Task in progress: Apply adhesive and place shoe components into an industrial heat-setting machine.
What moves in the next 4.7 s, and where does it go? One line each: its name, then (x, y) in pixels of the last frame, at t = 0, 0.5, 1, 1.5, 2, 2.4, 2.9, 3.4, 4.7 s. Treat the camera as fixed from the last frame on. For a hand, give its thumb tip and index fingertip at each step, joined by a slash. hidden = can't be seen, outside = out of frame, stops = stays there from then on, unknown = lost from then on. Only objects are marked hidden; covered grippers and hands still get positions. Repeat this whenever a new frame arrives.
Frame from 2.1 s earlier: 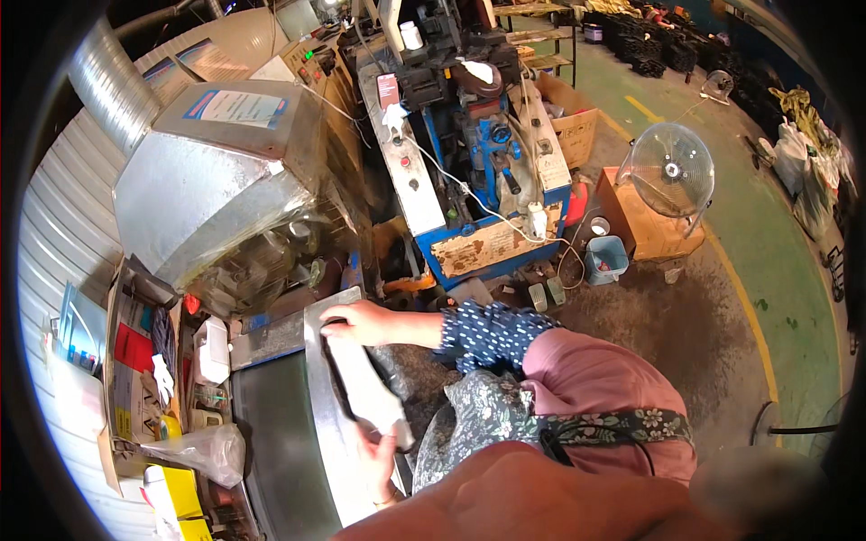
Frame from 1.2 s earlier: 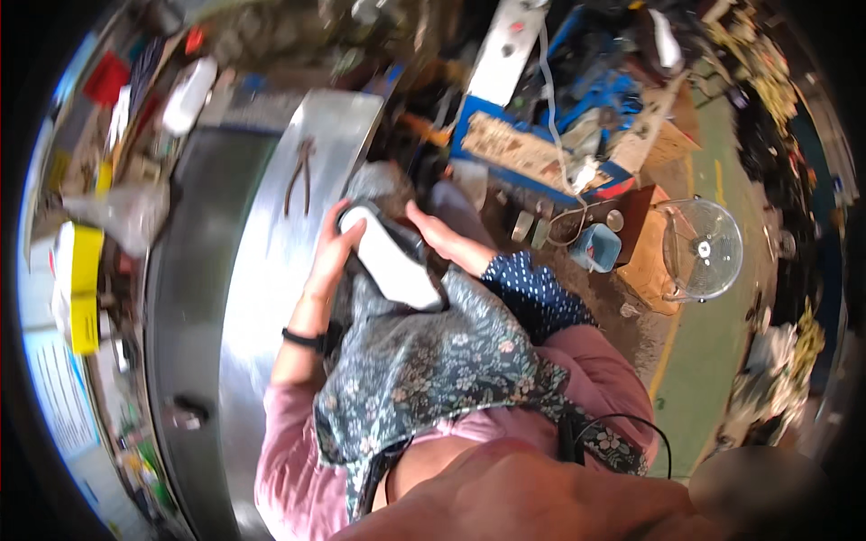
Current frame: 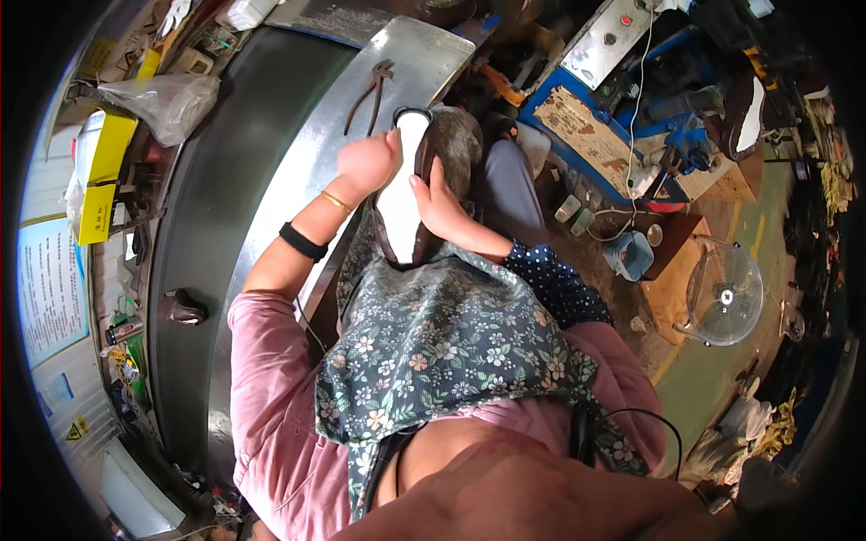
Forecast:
brown leather shoe on a green last: (743, 116) (743, 116) (743, 116) (741, 90) (669, 82) (452, 215) (396, 47) outside outside
brown leather shoe on a green last: (403, 189) (414, 190) (329, 174) (344, 175) (344, 175) (344, 175) (332, 175) (336, 167) (749, 104)
left hand: (396, 138)/(381, 149) (408, 205)/(387, 192) (345, 235)/(322, 196) (403, 191)/(400, 167) (485, 133)/(495, 120) (442, 184)/(437, 180) (319, 197)/(296, 186) (315, 154)/(311, 150) (440, 210)/(441, 192)
right hand: (414, 183)/(439, 162) (426, 186)/(443, 158) (660, 65)/(666, 64) (720, 112)/(748, 99) (653, 154)/(714, 147) (487, 221)/(466, 175) (418, 31)/(421, 18) (353, 176)/(358, 137) (719, 97)/(743, 91)

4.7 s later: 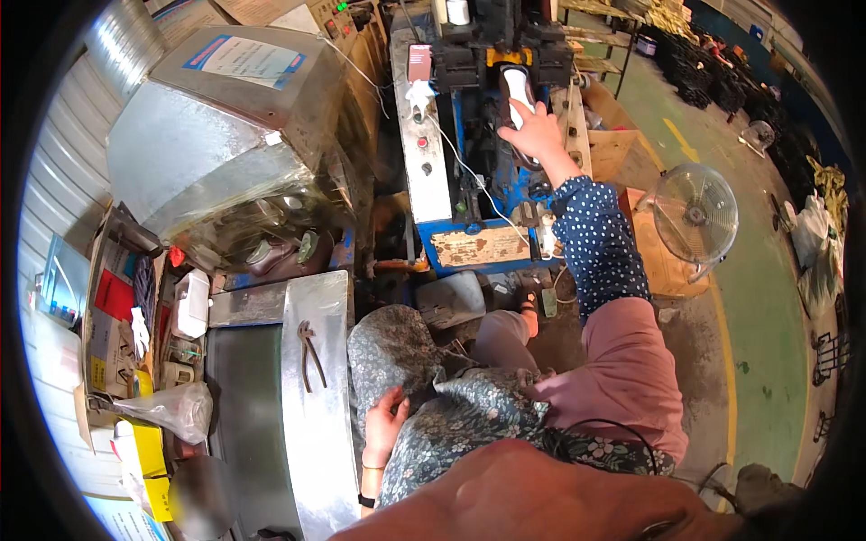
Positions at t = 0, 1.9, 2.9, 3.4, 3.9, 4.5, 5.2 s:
brown leather shoe on a green last: hidden (352, 370) (409, 402) (405, 392) (373, 402) (375, 396) (315, 440)
left hand: (404, 403)/(398, 390) (322, 401)/(346, 385) (370, 375)/(364, 363) (374, 363)/(366, 355) (347, 374)/(350, 389) (370, 405)/(365, 418) (368, 480)/(349, 460)
right hand: (504, 133)/(514, 101) (344, 354)/(331, 320) (398, 369)/(399, 381) (409, 380)/(408, 372) (373, 395)/(383, 365) (381, 390)/(388, 362) (504, 133)/(510, 103)

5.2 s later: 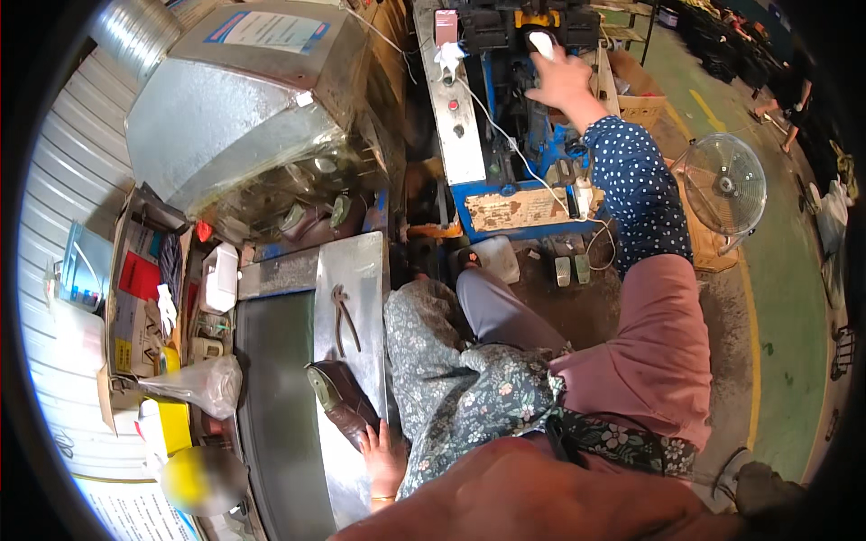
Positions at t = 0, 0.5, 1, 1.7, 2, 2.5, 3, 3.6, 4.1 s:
brown leather shoe on a green last: (545, 61) (474, 145) (450, 378) (339, 205) (331, 209) (327, 201) stops
brown leather shoe on a green last: (344, 403) (334, 404) (334, 404) (333, 392) (333, 393) (346, 374) (511, 88) (546, 58) (543, 43)
left hand: (396, 444)/(377, 424) (395, 341)/(393, 328) (427, 372)/(423, 355) (358, 410)/(331, 420) (357, 411)/(327, 422) (334, 382)/(333, 367) (403, 380)/(396, 368) (408, 370)/(406, 364) (405, 371)/(404, 370)
right hand: (538, 87)/(542, 58) (487, 216)/(510, 153) (458, 354)/(441, 352) (339, 227)/(348, 196) (337, 222)/(338, 188) (373, 378)/(349, 333) (523, 132)/(525, 85) (543, 95)/(541, 59) (535, 71)/(534, 40)

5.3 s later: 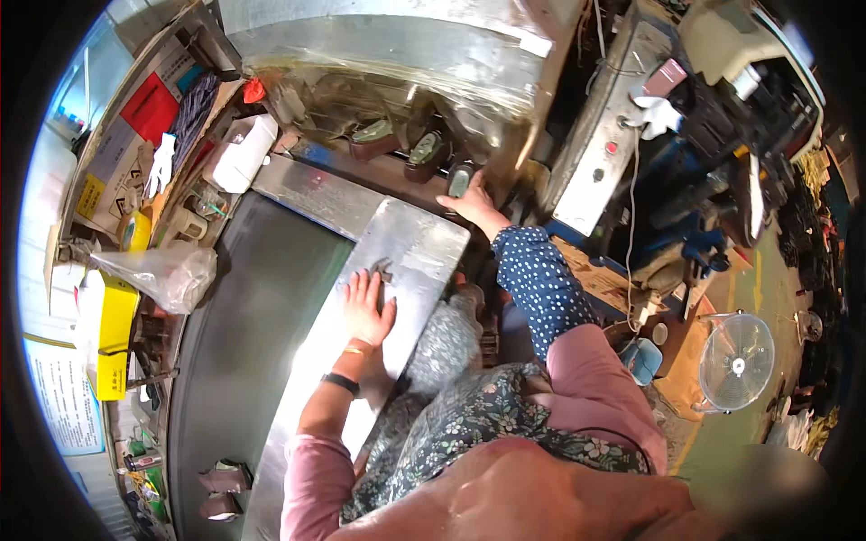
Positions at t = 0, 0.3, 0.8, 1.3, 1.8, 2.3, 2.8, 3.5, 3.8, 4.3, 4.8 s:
brown leather shoe on a green last: (748, 197) (748, 197) (748, 197) (753, 186) (749, 196) (742, 226) (408, 398) (330, 193) hidden hidden hidden
brown leather shoe on a green last: (225, 477) (225, 477) (225, 477) (225, 477) (225, 477) (225, 477) (225, 477) (225, 477) (225, 477) (213, 483) (356, 483)
brown leather shoe on a green last: (460, 184) (446, 151) (440, 155) (440, 155) (440, 155) (440, 155) (440, 155) hidden hidden hidden hidden
left hand: (388, 299)/(372, 271) (398, 300)/(383, 272) (385, 294)/(370, 267) (454, 382)/(460, 363) (454, 378)/(457, 361) (457, 380)/(459, 364) (380, 376)/(397, 356) (333, 391)/(311, 375) (301, 415)/(286, 401) (225, 429)/(228, 442) (277, 383)/(297, 359)
right hand: (441, 200)/(482, 170) (430, 154)/(466, 139) (527, 284)/(524, 263) (742, 189)/(763, 181) (723, 211)/(751, 202) (703, 263)/(738, 246) (475, 421)/(458, 356) (336, 208)/(345, 185) (372, 367)/(358, 351) (480, 372)/(475, 364) (385, 456)/(350, 444)

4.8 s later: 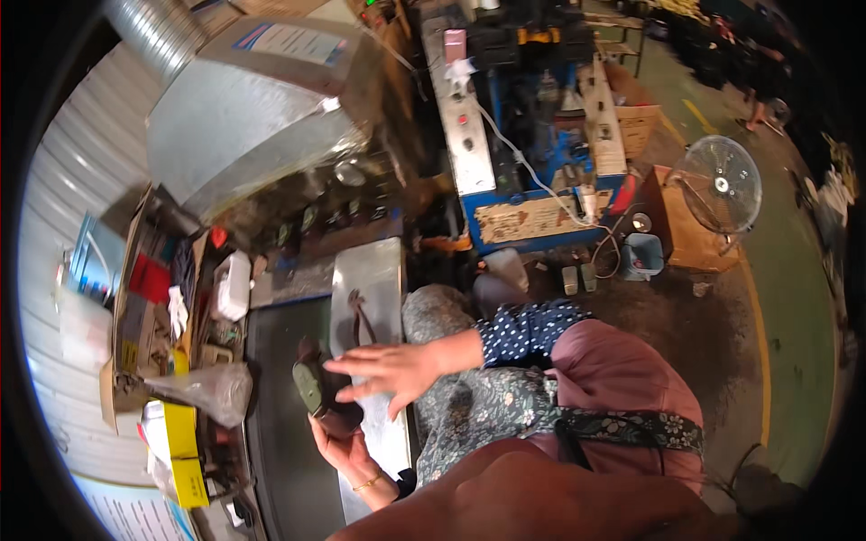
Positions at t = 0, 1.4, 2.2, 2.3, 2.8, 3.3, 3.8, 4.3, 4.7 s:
brown leather shoe on a green last: (325, 390) (444, 359) (454, 356) (453, 353) (424, 364) (415, 361) (441, 259) (549, 76) (543, 78)
left hand: (310, 418)/(319, 396) (411, 341)/(387, 323) (422, 334)/(406, 323) (426, 329)/(410, 319) (390, 335)/(392, 354) (390, 369)/(389, 362) (445, 350)/(428, 329) (460, 371)/(454, 358) (464, 369)/(457, 357)
right hand: (393, 414)/(342, 396) (445, 344)/(446, 341) (456, 342)/(454, 332) (456, 344)/(452, 332) (418, 349)/(425, 322) (413, 348)/(411, 326) (476, 277)/(453, 244) (536, 86)/(539, 58) (529, 100)/(533, 72)

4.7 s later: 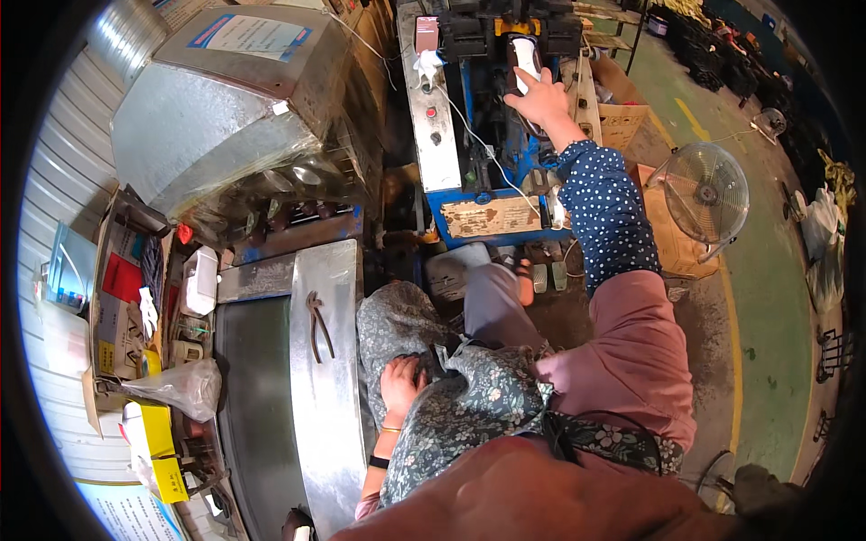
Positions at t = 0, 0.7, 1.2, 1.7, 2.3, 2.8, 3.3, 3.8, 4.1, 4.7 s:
brown leather shoe on a green last: (526, 78) (525, 39) (520, 53) stops
brown leather shoe on a green last: (298, 526) (298, 526) (279, 522) (279, 471) (403, 395) (410, 380) (387, 363) (387, 371) (389, 373) (379, 372)
left hand: (423, 373)/(416, 361) (331, 452)/(323, 451) (288, 477)/(273, 479) (287, 480)/(294, 471) (384, 364)/(359, 329) (381, 349)/(347, 338) (370, 337)/(355, 320) (380, 337)/(363, 325) (380, 342)/(361, 330) (350, 336)/(359, 328)
right hand: (510, 100)/(518, 69) (516, 55)/(525, 37) (496, 269)/(492, 259) (426, 284)/(422, 279) (355, 354)/(346, 339) (357, 356)/(346, 344) (407, 335)/(416, 341) (396, 343)/(407, 335) (422, 351)/(431, 351) (394, 356)/(388, 337)

